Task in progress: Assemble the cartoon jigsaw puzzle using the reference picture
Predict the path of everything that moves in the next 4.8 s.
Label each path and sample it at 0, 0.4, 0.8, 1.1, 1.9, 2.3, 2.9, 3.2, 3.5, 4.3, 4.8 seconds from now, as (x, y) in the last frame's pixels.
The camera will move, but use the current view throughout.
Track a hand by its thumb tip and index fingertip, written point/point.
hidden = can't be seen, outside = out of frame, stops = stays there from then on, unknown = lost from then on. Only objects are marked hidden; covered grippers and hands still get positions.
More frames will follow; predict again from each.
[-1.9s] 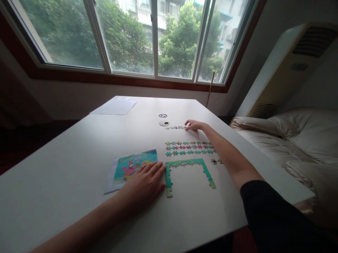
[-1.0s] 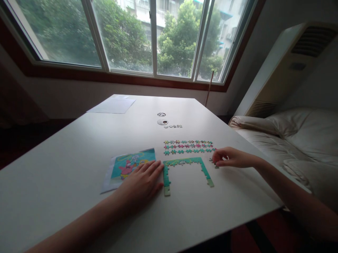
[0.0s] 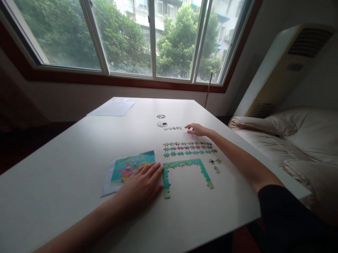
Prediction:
green patterned puzzle piece: (180, 128) (181, 128) (181, 128) (190, 136) (222, 168) stops
pink, yellow and green puzzle piece: (177, 128) (177, 128) (177, 128) (177, 128) (177, 128) (177, 128) (177, 128) (180, 133) (191, 141) (222, 180) (222, 180)
left hand: (161, 184)/(164, 169) (162, 184)/(165, 169) (161, 184)/(164, 169) (162, 184)/(165, 169) (162, 184)/(164, 169) (161, 184)/(164, 169) (162, 185)/(164, 169) (161, 185)/(164, 169) (161, 185)/(164, 169) (162, 141)/(161, 141) (167, 129)/(166, 127)
right hand: (188, 132)/(185, 130) (181, 131)/(181, 129) (180, 129)/(181, 128) (189, 137)/(189, 135) (222, 169)/(221, 166) (209, 145)/(209, 146) (177, 130)/(177, 128) (180, 133)/(180, 131) (190, 142)/(190, 141) (217, 166)/(217, 166) (204, 151)/(205, 152)

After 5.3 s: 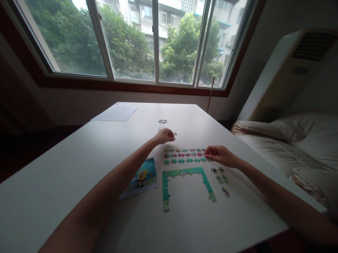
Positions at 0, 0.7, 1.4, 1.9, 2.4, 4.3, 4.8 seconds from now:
light green edge puzzle piece: (173, 138) (196, 161) (222, 159) (227, 169) stops
green puzzle piece: (172, 134) (172, 134) (172, 134) hidden hidden (232, 168) (233, 178)
left hand: (176, 138)/(176, 137) (195, 162)/(193, 160) (172, 136)/(171, 132) unknown
right hand: (205, 157)/(206, 158) (198, 164)/(198, 166) (222, 161)/(224, 163) (231, 170)/(234, 171) (221, 161)/(225, 164) (232, 169)/(235, 171) (238, 179)/(240, 180)

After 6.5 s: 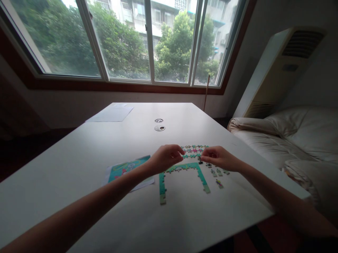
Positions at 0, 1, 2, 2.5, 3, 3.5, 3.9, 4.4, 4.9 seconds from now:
cartoon reference picture: (129, 170) (129, 177) (130, 177) (133, 174) stops
light green edge puzzle piece: (222, 163) (222, 163) (222, 163) (222, 163) (222, 163) (222, 161) (190, 173) (168, 198) (168, 199)
green puzzle piece with dark spot: (201, 162) (226, 183) stops
left hand: (183, 160)/(183, 158) (112, 171)/(114, 159) (103, 187)/(113, 165) (106, 186)/(114, 164) (106, 189)/(115, 164) (128, 186)/(136, 175) (158, 205)/(163, 204) (157, 209)/(165, 206) (158, 209)/(165, 206)
right hand: (201, 159)/(203, 162) (226, 159)/(231, 162) (227, 161)/(225, 160) (227, 167)/(222, 162) (225, 166)/(222, 162) (224, 166)/(224, 162) (192, 175)/(191, 172) (171, 196)/(170, 195) (171, 190)/(171, 189)

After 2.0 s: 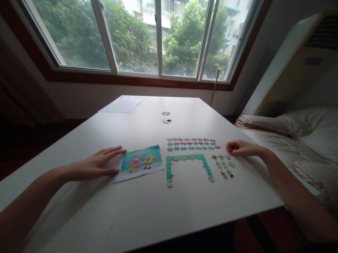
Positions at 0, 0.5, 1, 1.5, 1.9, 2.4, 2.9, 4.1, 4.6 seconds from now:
light green edge puzzle piece: (228, 157) (228, 157) (228, 157) (227, 154) (196, 161) (174, 181) stops
left hand: (117, 168)/(124, 151) (119, 167)/(125, 150) (119, 170)/(126, 150) (139, 168)/(146, 160) (166, 186)/(170, 186) (164, 189)/(172, 188) (166, 190)/(172, 188) (168, 201)/(178, 196) (167, 202)/(178, 196)
right hand: (233, 154)/(231, 154) (232, 159)/(227, 155) (231, 159)/(228, 155) (229, 158)/(230, 155) (198, 163)/(197, 161) (177, 180)/(176, 180) (178, 175)/(178, 175) (227, 158)/(229, 157) (229, 180)/(225, 173)

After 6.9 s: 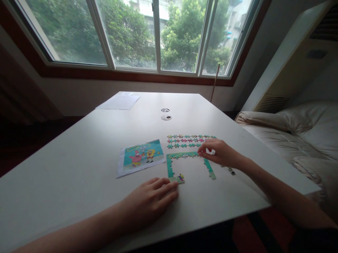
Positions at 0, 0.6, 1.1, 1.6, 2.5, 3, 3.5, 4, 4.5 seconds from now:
yellow and green puzzle piece: (221, 153) (222, 153) (222, 153) (189, 172) (184, 177) stops
left hand: (168, 199)/(177, 196) (169, 199)/(178, 196) (169, 201)/(177, 197) (171, 199)/(178, 196) (169, 200)/(178, 197) (157, 191)/(151, 172) stops
right hand: (201, 154)/(200, 155) (224, 153)/(221, 153) (224, 156)/(226, 152) (190, 172)/(191, 172) (188, 177)/(187, 178) (189, 177)/(187, 178) (190, 178)/(187, 178) (189, 178)/(187, 179) (217, 155)/(218, 156)

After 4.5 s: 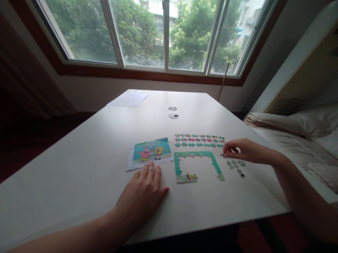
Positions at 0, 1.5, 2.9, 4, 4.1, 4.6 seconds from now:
pale green puzzle piece: (230, 164) (198, 173) stops
black and green puzzle piece: (223, 155) (223, 155) (224, 154) (203, 175) stops
left hand: (164, 186)/(159, 168) (190, 194)/(195, 184) (191, 201)/(199, 193) stops
right hand: (226, 155)/(227, 157) (197, 176)/(200, 174) (225, 156)/(225, 153) (206, 175)/(205, 176) stops

